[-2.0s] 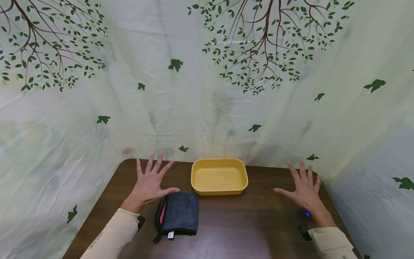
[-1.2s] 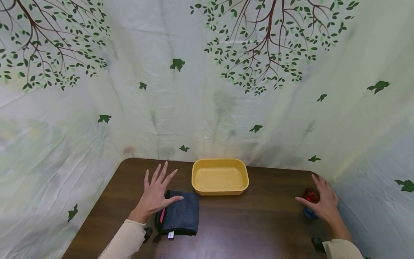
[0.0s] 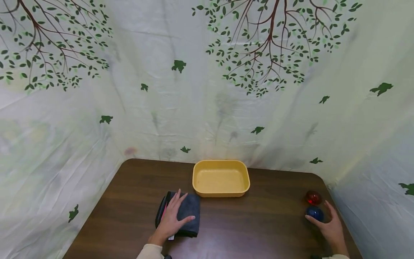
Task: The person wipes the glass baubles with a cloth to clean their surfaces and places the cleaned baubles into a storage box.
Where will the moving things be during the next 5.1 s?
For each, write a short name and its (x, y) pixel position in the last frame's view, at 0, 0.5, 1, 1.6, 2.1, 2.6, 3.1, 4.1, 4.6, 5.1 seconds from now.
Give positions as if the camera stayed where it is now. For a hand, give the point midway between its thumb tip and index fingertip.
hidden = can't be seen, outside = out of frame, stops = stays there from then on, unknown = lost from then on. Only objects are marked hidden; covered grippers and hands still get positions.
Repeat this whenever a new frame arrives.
dark gray cloth: (182, 214) (182, 214) (182, 214) (180, 212) (181, 212) (181, 210) (181, 209) (180, 205) (179, 199) (184, 196)
blue glass bauble: (314, 214) (314, 214) (314, 214) (314, 214) (314, 214) (315, 213) (316, 215) (306, 210) (292, 202) (275, 198)
left hand: (185, 205) (187, 215) (188, 219) (186, 219) (185, 217) (184, 215) (183, 215) (179, 208) (174, 201) (178, 197)
right hand: (312, 208) (309, 211) (308, 212) (307, 211) (309, 211) (309, 211) (311, 212) (299, 206) (286, 200) (268, 197)

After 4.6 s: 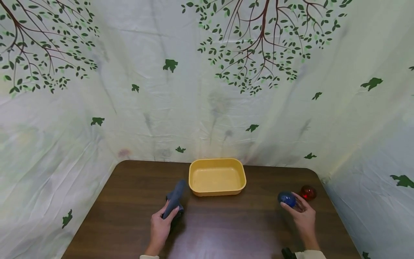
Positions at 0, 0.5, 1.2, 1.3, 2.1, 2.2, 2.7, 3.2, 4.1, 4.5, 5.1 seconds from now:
dark gray cloth: (175, 201) (179, 197) (189, 198) (192, 197) (195, 191) (196, 191) (198, 192) (199, 195) (198, 199) stops
blue glass bauble: (287, 199) (270, 195) (248, 193) (243, 193) (216, 193) (215, 193) (210, 195) (209, 197) (207, 201) stops
left hand: (169, 202) (174, 198) (185, 200) (186, 200) (191, 195) (192, 195) (194, 196) (193, 195) (194, 199) (195, 202) (196, 201)
right hand: (281, 197) (263, 194) (242, 192) (237, 193) (210, 193) (208, 193) (203, 194) (202, 196) stops

